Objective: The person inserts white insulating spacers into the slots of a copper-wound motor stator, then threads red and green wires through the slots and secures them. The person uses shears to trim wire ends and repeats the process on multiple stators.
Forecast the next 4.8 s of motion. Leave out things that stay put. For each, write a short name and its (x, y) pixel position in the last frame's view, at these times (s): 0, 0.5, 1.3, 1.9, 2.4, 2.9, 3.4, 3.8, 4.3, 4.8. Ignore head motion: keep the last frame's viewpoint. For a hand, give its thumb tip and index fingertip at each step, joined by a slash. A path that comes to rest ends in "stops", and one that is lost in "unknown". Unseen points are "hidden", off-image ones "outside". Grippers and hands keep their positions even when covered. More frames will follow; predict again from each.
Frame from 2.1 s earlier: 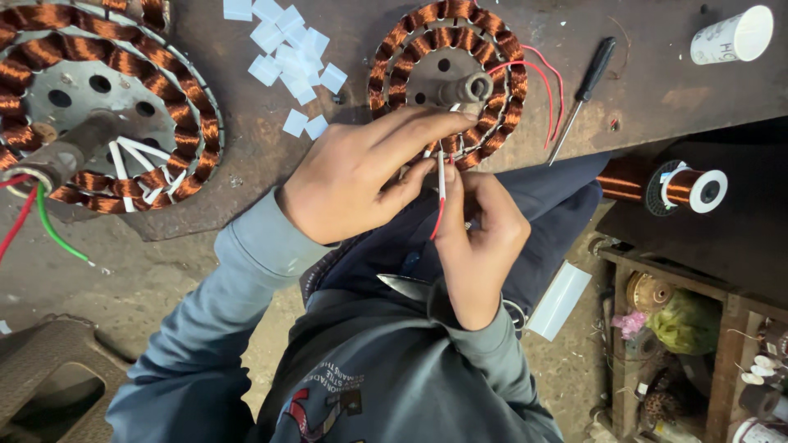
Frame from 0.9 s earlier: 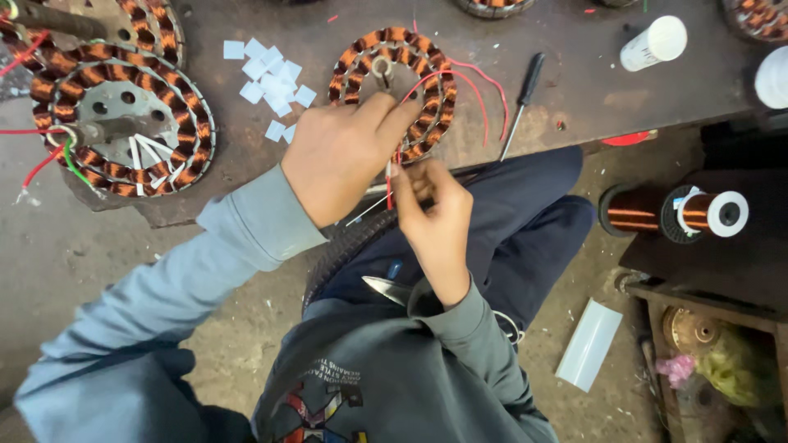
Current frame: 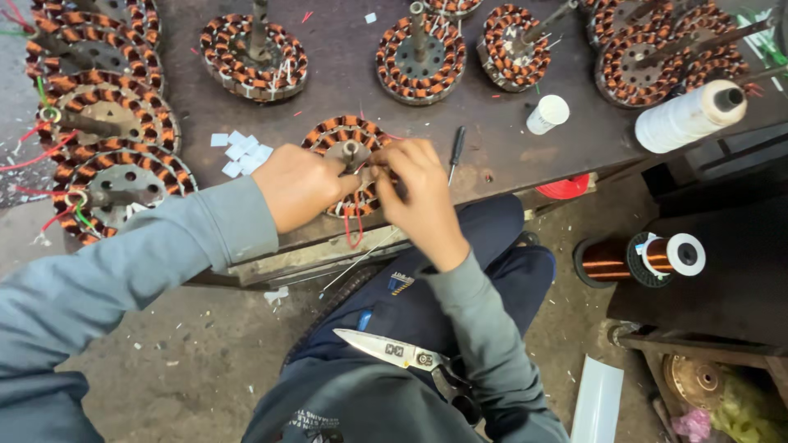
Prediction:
red lead wire: (353, 244) (344, 247) (356, 226) (369, 231) (360, 206) (362, 167) (367, 175) (394, 164) stops
left hand: (334, 189)/(351, 180) (334, 193)/(342, 179) (352, 177)/(357, 174) (362, 192)/(357, 187) (352, 174)/(355, 161) (315, 201)/(337, 181) (318, 217)/(323, 202) (312, 191)/(313, 176) (316, 190)/(314, 177) (304, 186)/(308, 173)
right hand: (373, 174)/(372, 162) (355, 194)/(352, 176) (362, 178)/(365, 168) (387, 151)/(382, 149) (373, 176)/(372, 164) (354, 178)/(368, 172) (374, 168)/(383, 169) (411, 151)/(407, 157) (415, 149)/(410, 159) (404, 154)/(400, 163)

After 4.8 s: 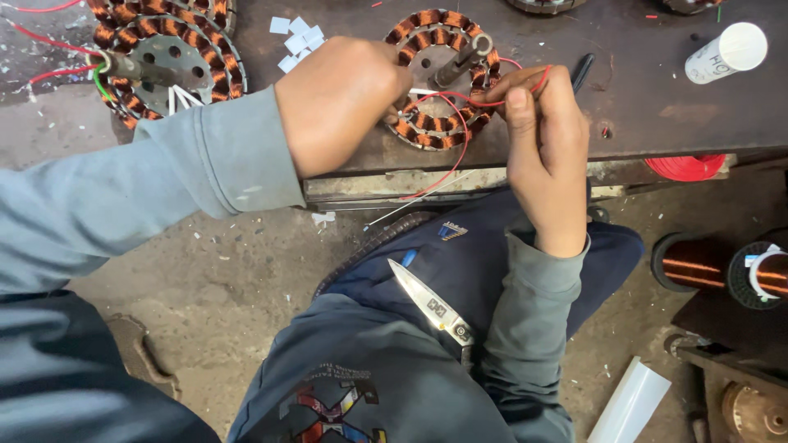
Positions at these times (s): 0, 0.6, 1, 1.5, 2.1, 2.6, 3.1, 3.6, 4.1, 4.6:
red lead wire: (495, 103) (491, 104) (489, 105) (486, 106) (509, 90) (513, 89) (520, 85) (530, 85) (533, 99) (524, 105)
left hand: (377, 111)/(383, 96) (372, 108)/(385, 94) (375, 113)/(390, 96) (360, 111)/(379, 100) (367, 113)/(389, 103) (370, 117)/(392, 106) (381, 123)/(386, 109) (385, 129)/(405, 103) (415, 115)/(402, 108) (421, 115)/(407, 103)
right hand: (516, 87)/(504, 100) (504, 89)/(501, 104) (502, 89)/(501, 106) (505, 89)/(503, 107) (557, 70)/(547, 96) (570, 74)/(555, 103) (578, 69)/(556, 91) (593, 74)/(567, 87) (465, 85)/(507, 45) (454, 95)/(496, 47)

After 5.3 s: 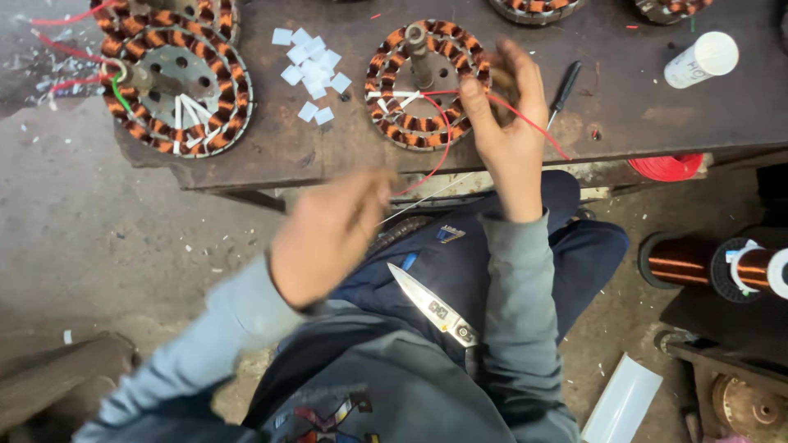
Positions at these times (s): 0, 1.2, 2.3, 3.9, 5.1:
copper-wound motor stator: (427, 85) (461, 104) stops
left hand: (384, 193)/(391, 180) (503, 283)/(544, 246) (515, 261)/(526, 224) (583, 239)/(571, 235) (562, 321)/(585, 316)
right hand: (466, 77)/(499, 36) (500, 273)/(509, 277) (504, 267)/(515, 269) unknown

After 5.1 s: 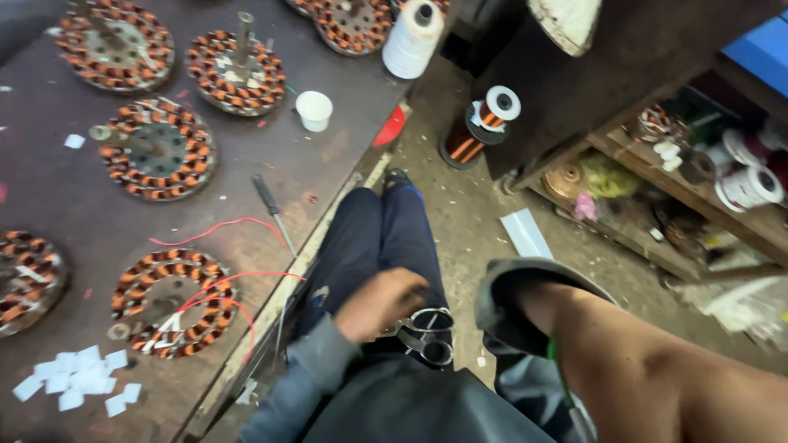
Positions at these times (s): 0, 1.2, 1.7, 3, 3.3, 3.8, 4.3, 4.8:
green wire with white sleeve: (558, 363) (543, 382) (549, 386) (468, 361) (453, 378) (472, 392) (460, 390) hidden
left hand: (418, 299)/(424, 281) (480, 420)/(498, 399) (507, 421)/(525, 401) (413, 293)/(415, 283) (391, 319)/(396, 309) (391, 313)/(390, 302) (400, 319)/(398, 307) (405, 316)/(401, 305)
right hand: (713, 412)/(722, 367) (532, 388)/(532, 363) (518, 429)/(535, 333) (429, 288)/(439, 266) (401, 310)/(411, 287) (405, 318)/(399, 318) (414, 315)/(411, 319) (415, 318)/(414, 317)

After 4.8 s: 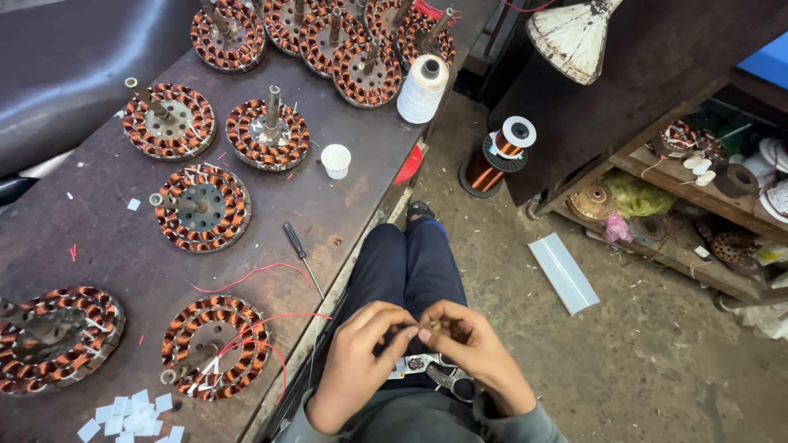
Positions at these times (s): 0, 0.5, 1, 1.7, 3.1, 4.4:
green wire with white sleeve: hidden hidden hidden hidden (370, 329) (306, 416)
left hand: (412, 333)/(408, 323) (412, 331)/(406, 320) (411, 328)/(404, 318) (408, 323)/(399, 319) (202, 441)/(209, 440) (324, 374)/(309, 371)
right hand: (426, 335)/(425, 334) (423, 333)/(422, 333) (422, 332)/(422, 326) (419, 325)/(420, 326) (371, 335)/(372, 327) (297, 421)/(287, 418)

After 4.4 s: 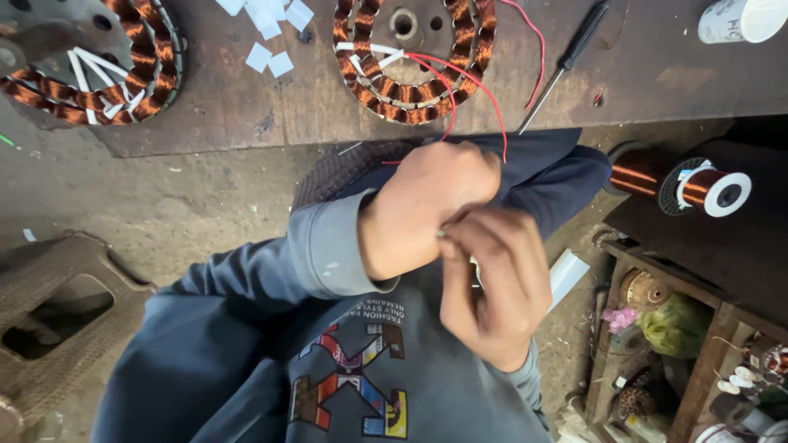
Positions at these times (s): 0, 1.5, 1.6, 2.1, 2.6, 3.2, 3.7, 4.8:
copper-wound motor stator: (415, 44) (443, 46) (443, 50) (441, 31) stops
green wire with white sleeve: (446, 230) (467, 204) (468, 204) (458, 159) (445, 124) (435, 109) (407, 98) (416, 108)
left hand: (489, 219)/(475, 195) (386, 113)/(406, 82) (395, 109)/(408, 84) (372, 98)/(360, 71) (388, 86)/(381, 68) (388, 118)/(378, 104) (389, 116)/(380, 94) (405, 108)/(400, 99)
right hand: (449, 231)/(459, 225) (456, 209)/(460, 200) (455, 208)/(457, 199) (463, 168)/(468, 158) (432, 118)/(442, 107) (416, 105)/(419, 91) (415, 106)/(407, 87) (414, 117)/(426, 97)

